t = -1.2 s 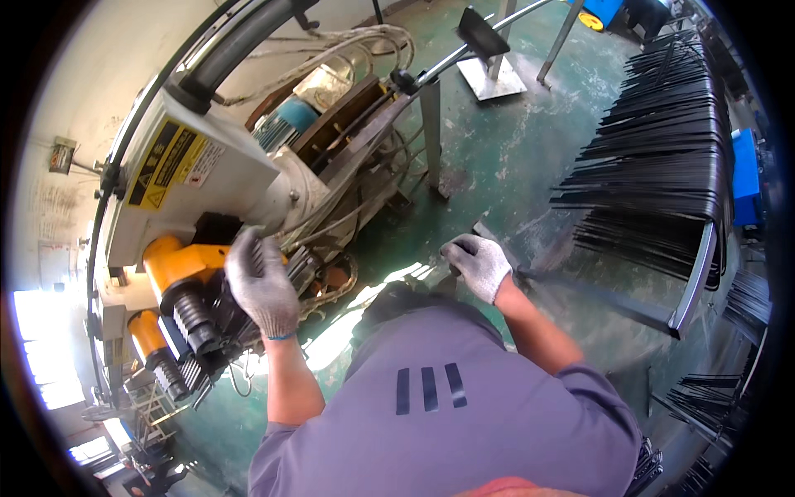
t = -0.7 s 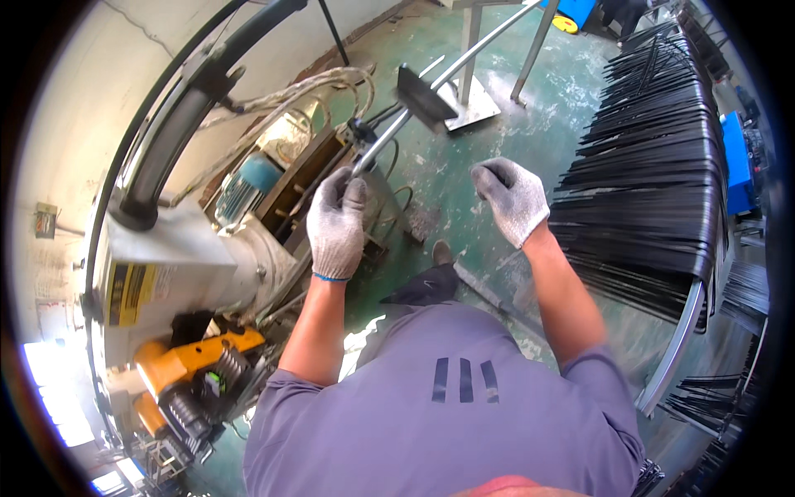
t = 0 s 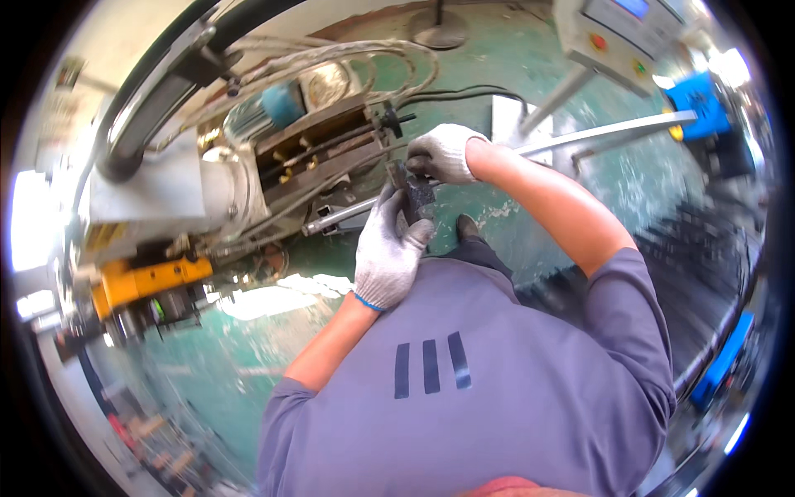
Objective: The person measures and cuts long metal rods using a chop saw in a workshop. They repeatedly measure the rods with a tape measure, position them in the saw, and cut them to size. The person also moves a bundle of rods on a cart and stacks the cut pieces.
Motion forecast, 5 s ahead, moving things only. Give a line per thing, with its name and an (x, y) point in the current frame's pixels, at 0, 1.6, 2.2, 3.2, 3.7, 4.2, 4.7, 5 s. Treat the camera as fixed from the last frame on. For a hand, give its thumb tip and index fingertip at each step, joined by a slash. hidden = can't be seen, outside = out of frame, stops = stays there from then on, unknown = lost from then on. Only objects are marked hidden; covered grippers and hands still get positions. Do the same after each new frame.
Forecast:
silver hex key: hidden hidden hidden (420, 164) (437, 213) hidden hidden hidden
left hand: (428, 223)/(400, 189) (414, 221)/(401, 189) (416, 218)/(400, 190) (414, 220)/(402, 188) (416, 203)/(406, 178) (417, 219)/(399, 192) (343, 187)/(336, 186) (365, 207)/(351, 207)
right hand: (414, 165)/(416, 162) (404, 183)/(410, 179) (404, 180)/(410, 174) (441, 156)/(448, 155) (405, 176)/(391, 162) (506, 139)/(520, 145) (562, 135)/(568, 129) (568, 212)/(569, 213)

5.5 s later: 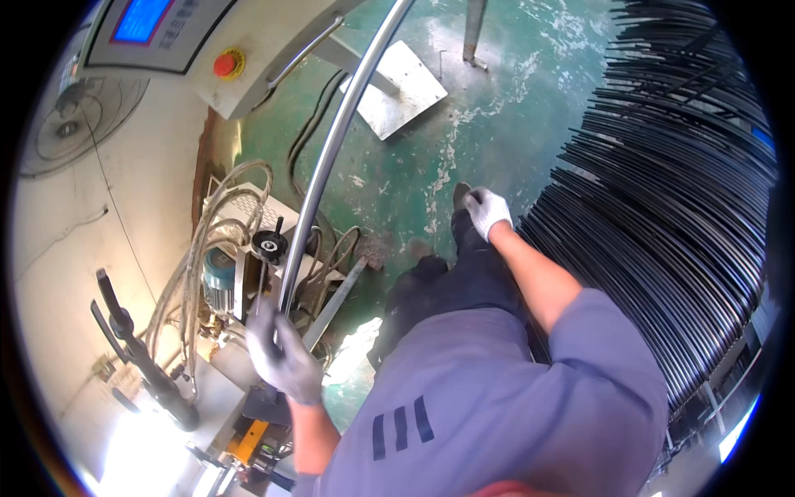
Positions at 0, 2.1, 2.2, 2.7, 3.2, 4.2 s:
silver hex key: (441, 62) hidden (418, 81) hidden hidden (271, 364)
left hand: (284, 322)/(269, 305) outside (381, 5)/outside (426, 108)/(418, 80) (261, 426)/(259, 421) (279, 392)/(273, 389)
right hand: (467, 198)/(470, 195) (434, 81)/(437, 82) (419, 87)/(424, 89) (423, 176)/(422, 165) (257, 352)/(250, 345) (271, 359)/(270, 358)

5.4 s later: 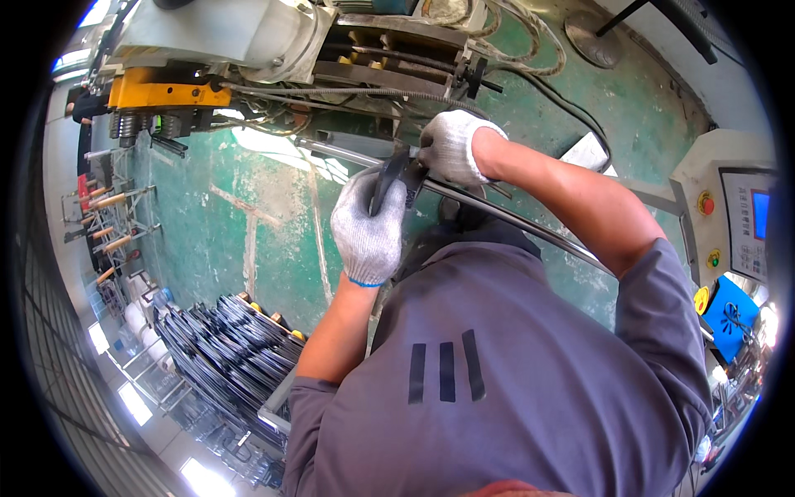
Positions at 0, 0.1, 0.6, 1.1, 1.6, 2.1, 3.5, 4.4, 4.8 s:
black metal stop plate: (397, 178) (398, 178) (398, 177) (399, 180) (399, 176) (386, 194) stops
silver hex key: hidden hidden (433, 152) (457, 149) (468, 153) (344, 45) hidden hidden hidden
green tape measure: hidden hidden hidden hidden hidden (131, 143) (140, 132) (145, 197) (164, 203)
left hand: (398, 186)/(391, 178) (397, 187)/(390, 179) (404, 193)/(396, 174) (404, 186)/(403, 171) (414, 190)/(407, 174) (299, 189)/(296, 177) (167, 123)/(165, 108) (177, 178)/(181, 169) (183, 184)/(203, 177)
right hand: (426, 158)/(431, 154) (427, 158)/(432, 158) (445, 166)/(453, 165) (482, 185)/(488, 178) (484, 167)/(492, 166) (371, 71)/(372, 54) (156, 127)/(158, 113) (177, 178)/(181, 172) (191, 186)/(197, 184)

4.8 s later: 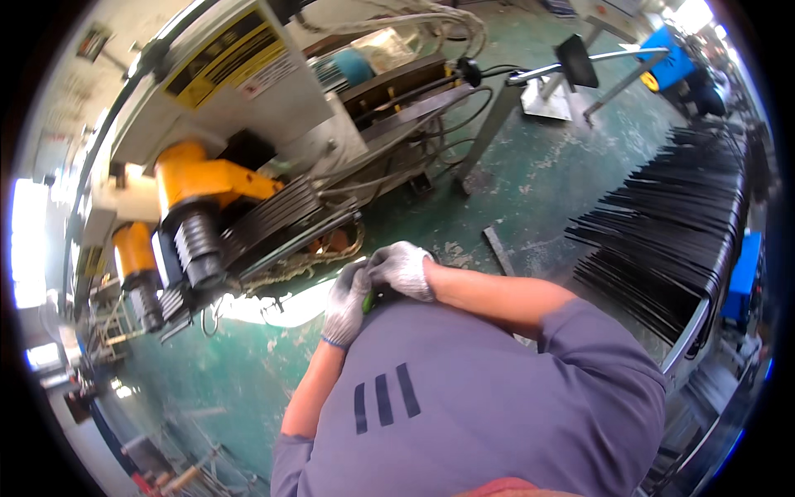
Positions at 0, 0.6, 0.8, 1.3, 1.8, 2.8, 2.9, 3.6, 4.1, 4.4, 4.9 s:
green tape measure: (369, 299) (358, 292) (339, 286) (241, 296) (217, 294) (219, 280) (219, 281) (221, 280) (233, 313) (246, 307) (156, 297)
left hand: (364, 271)/(369, 264) (347, 296)/(348, 296) (327, 284)/(328, 282) (257, 280)/(255, 275) (229, 277)/(224, 273) (233, 268)/(225, 272) (233, 268)/(225, 272) (233, 269)/(225, 271) (271, 287)/(263, 285) (260, 261)/(285, 254) (214, 296)/(253, 253)
right hand: (367, 279)/(370, 278) (512, 146)/(507, 152) (513, 157)/(495, 170) (479, 151)/(470, 156) (502, 103)/(498, 108) (520, 95)/(514, 96) (520, 94)/(514, 96) (518, 95)/(513, 97) (428, 155)/(419, 158) (298, 296)/(292, 234) (232, 252)/(201, 207)

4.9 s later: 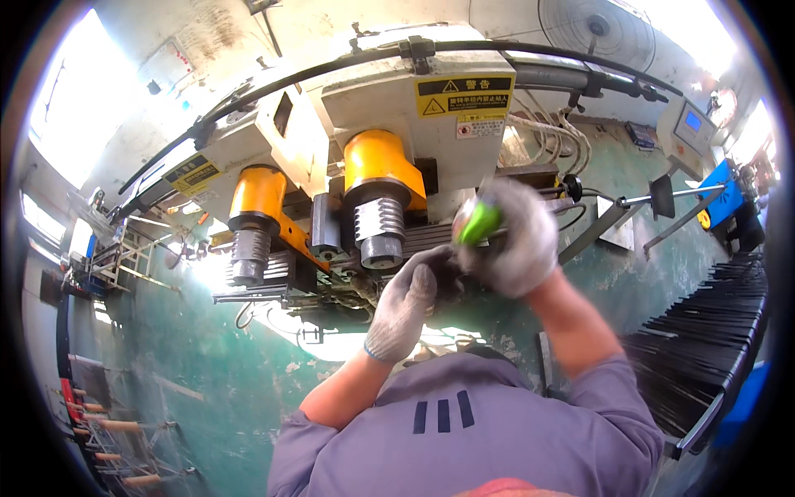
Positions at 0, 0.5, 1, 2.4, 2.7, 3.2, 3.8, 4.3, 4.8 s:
empty metal cart with orange posts: (138, 456) (138, 456) (138, 456) (138, 456) (138, 456) (138, 456) (126, 451) (121, 448) (115, 442)
left hand: (428, 269)/(449, 256) (406, 321)/(415, 315) (306, 385)/(320, 380) (164, 466)/(168, 466) (143, 480)/(145, 481) (127, 488)/(129, 492) (125, 489)/(126, 490) (121, 485)/(121, 486) (115, 478)/(113, 478)
right hand: (461, 241)/(486, 190) (470, 21)/(473, 15) (294, 290)/(283, 272) (153, 427)/(154, 425) (150, 418)/(153, 418) (106, 428)/(105, 424) (99, 429)/(95, 428) (96, 431)/(92, 429) (91, 428)/(89, 426)

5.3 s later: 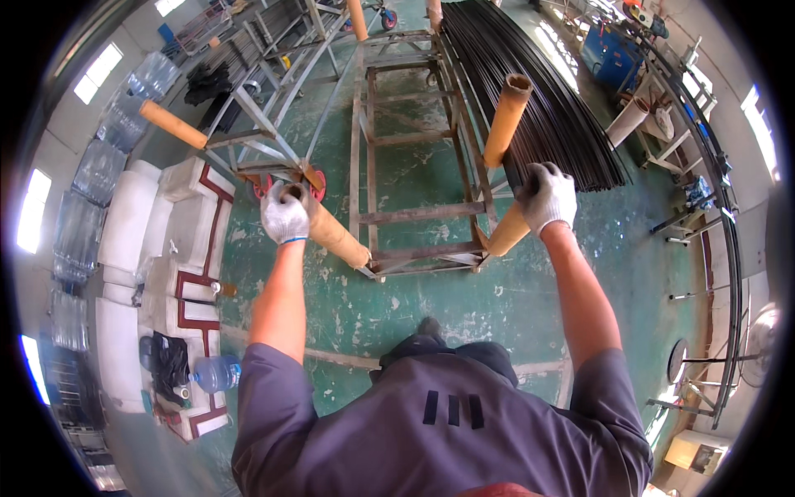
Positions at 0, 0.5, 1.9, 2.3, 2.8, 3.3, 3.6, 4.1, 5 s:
empty metal cart with orange posts: (416, 159) (405, 132) (389, 115) (389, 115) (389, 115) (389, 115) hidden hidden hidden
left hand: (286, 193)/(281, 184) (304, 124)/(300, 123) (471, 251)/(469, 249) (575, 272)/(567, 274) (652, 234)/(647, 236) (676, 188)/(672, 189) (661, 177)/(658, 180) (664, 128)/(663, 129) (676, 120)/(674, 122)
right hand: (527, 189)/(532, 176) (500, 121)/(501, 111) (504, 226)/(510, 216) (616, 271)/(618, 268) (595, 366)/(588, 372) (670, 277)/(668, 283) (705, 207)/(704, 211) (702, 138)/(707, 136) (710, 142)/(715, 145)

